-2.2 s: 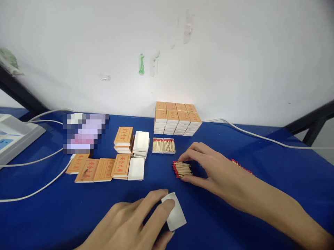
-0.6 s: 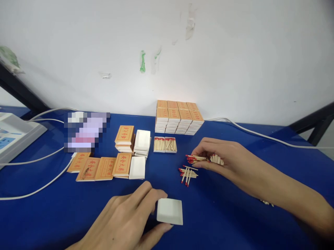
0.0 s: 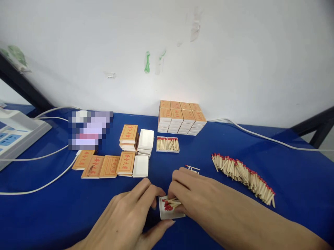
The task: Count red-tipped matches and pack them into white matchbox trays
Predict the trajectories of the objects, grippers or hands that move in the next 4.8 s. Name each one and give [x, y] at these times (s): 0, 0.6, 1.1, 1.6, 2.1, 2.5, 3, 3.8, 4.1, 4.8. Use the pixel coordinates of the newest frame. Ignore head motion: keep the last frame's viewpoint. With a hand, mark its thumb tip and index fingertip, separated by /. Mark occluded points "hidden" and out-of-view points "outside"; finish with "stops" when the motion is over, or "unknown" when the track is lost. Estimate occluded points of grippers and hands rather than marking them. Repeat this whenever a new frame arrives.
white matchbox tray: [172, 208] [171, 207] [178, 204] [177, 204] [177, 200] [177, 201] [179, 200] [177, 202] [175, 204] [174, 206]
left hand: [164, 215]/[161, 208] [166, 216]/[164, 205] [167, 205]/[170, 204] [172, 216]/[187, 216] [177, 223]/[173, 188] [172, 212]/[173, 189] [169, 206]/[170, 191] [168, 205]/[174, 200] [170, 205]/[174, 210] [178, 218]/[177, 193]
right hand: [181, 214]/[182, 217] [178, 202]/[176, 213] [187, 196]/[185, 205] [183, 199]/[182, 208] [191, 207]/[184, 208] [182, 196]/[181, 204] [184, 192]/[184, 200] [181, 215]/[174, 197] [175, 221]/[172, 199] [175, 205]/[180, 201]

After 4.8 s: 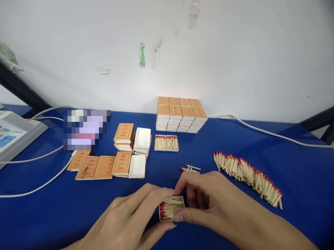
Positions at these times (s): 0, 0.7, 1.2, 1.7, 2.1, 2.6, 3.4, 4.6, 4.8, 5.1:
white matchbox tray: [172, 209] [172, 203] [173, 204] [173, 204] [173, 204] [171, 204] [171, 202] [169, 195] stops
large bunch of red-tipped matches: [172, 208] [171, 203] [172, 204] [172, 204] [172, 204] [171, 204] [171, 202] [169, 195] [168, 194] [167, 197]
small bunch of red-tipped matches: [190, 169] [190, 175] [189, 174] [191, 172] [189, 171] [190, 173] [189, 174] [187, 174] [187, 174] [171, 191]
left hand: [175, 223]/[175, 195] [169, 210]/[171, 190] [170, 214]/[173, 193] [170, 215]/[172, 191] [170, 212]/[171, 188] [168, 209]/[170, 187] [168, 208]/[169, 185] [160, 201]/[163, 180] [161, 200]/[163, 178] [160, 204]/[162, 180]
right hand: [173, 208]/[178, 203] [193, 173]/[185, 177] [191, 175]/[190, 181] [200, 184]/[201, 188] [193, 170]/[194, 177] [188, 179]/[190, 172] [189, 172]/[191, 178] unknown

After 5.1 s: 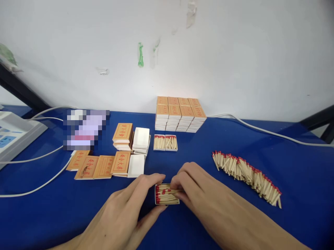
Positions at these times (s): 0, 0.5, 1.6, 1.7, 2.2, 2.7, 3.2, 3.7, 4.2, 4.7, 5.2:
white matchbox tray: [167, 194] [162, 198] [164, 196] [164, 196] [165, 195] [164, 190] [166, 191] [165, 189] [167, 187] [167, 185] [172, 181]
large bunch of red-tipped matches: [166, 197] [161, 201] [165, 196] [164, 196] [165, 194] [165, 189] [166, 191] [165, 189] [167, 187] [170, 186] [172, 181]
left hand: [160, 203]/[162, 180] [158, 204]/[164, 180] [157, 208]/[164, 208] [157, 208]/[164, 207] [154, 205]/[167, 205] [154, 197]/[163, 199] [159, 196]/[162, 196] [153, 199]/[161, 181] [164, 215]/[162, 172] [160, 218]/[167, 172] [154, 210]/[157, 163]
right hand: [185, 196]/[179, 202] [171, 203]/[172, 208] [172, 198]/[174, 211] [171, 200]/[173, 211] [167, 211]/[173, 210] [169, 193]/[169, 201] [170, 189]/[172, 201] [170, 199]/[165, 178] [169, 197]/[167, 189] [171, 193]/[166, 183] [176, 193]/[169, 173]

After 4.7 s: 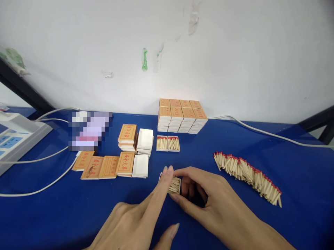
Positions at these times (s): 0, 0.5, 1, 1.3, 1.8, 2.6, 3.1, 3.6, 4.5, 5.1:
white matchbox tray: [170, 185] [175, 181] [175, 184] [175, 187] [176, 195] [184, 185] [183, 183] [191, 149] [184, 144] [185, 143]
large bunch of red-tipped matches: [173, 185] [175, 181] [175, 184] [175, 187] [176, 195] [183, 185] [182, 183] [191, 148] [183, 144] [185, 143]
left hand: [165, 216]/[171, 171] [159, 208]/[161, 162] [159, 200]/[165, 168] [157, 196]/[161, 168] [155, 194]/[158, 165] [155, 198]/[163, 172] [154, 198]/[162, 173] [154, 196]/[162, 172] [153, 199]/[162, 173] unknown
right hand: [174, 192]/[169, 183] [179, 193]/[172, 173] [180, 190]/[172, 179] [175, 196]/[180, 186] [182, 210]/[173, 185] [184, 197]/[180, 174] [184, 196]/[178, 173] [189, 155]/[188, 144] [186, 150]/[183, 137] [144, 179]/[145, 178]

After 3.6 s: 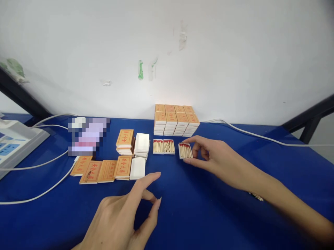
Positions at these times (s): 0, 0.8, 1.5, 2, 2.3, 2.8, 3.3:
white matchbox tray: [185, 151] [179, 147] stops
large bunch of red-tipped matches: [185, 151] [179, 147] stops
white matchbox tray: [138, 168] [138, 168] [138, 168] [154, 186] [176, 210] [173, 208] [173, 209]
right hand: [184, 157]/[183, 147] [181, 153]/[178, 140] [142, 182]/[143, 180] [170, 195]/[167, 202] [194, 205]/[190, 214] [212, 171]/[211, 159] [209, 174]/[207, 160]

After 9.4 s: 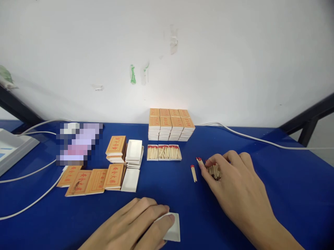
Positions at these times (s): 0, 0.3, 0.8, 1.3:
right hand: [203, 161]/[209, 169] [202, 161]/[210, 171] [196, 168]/[206, 179] [194, 169]/[204, 181]

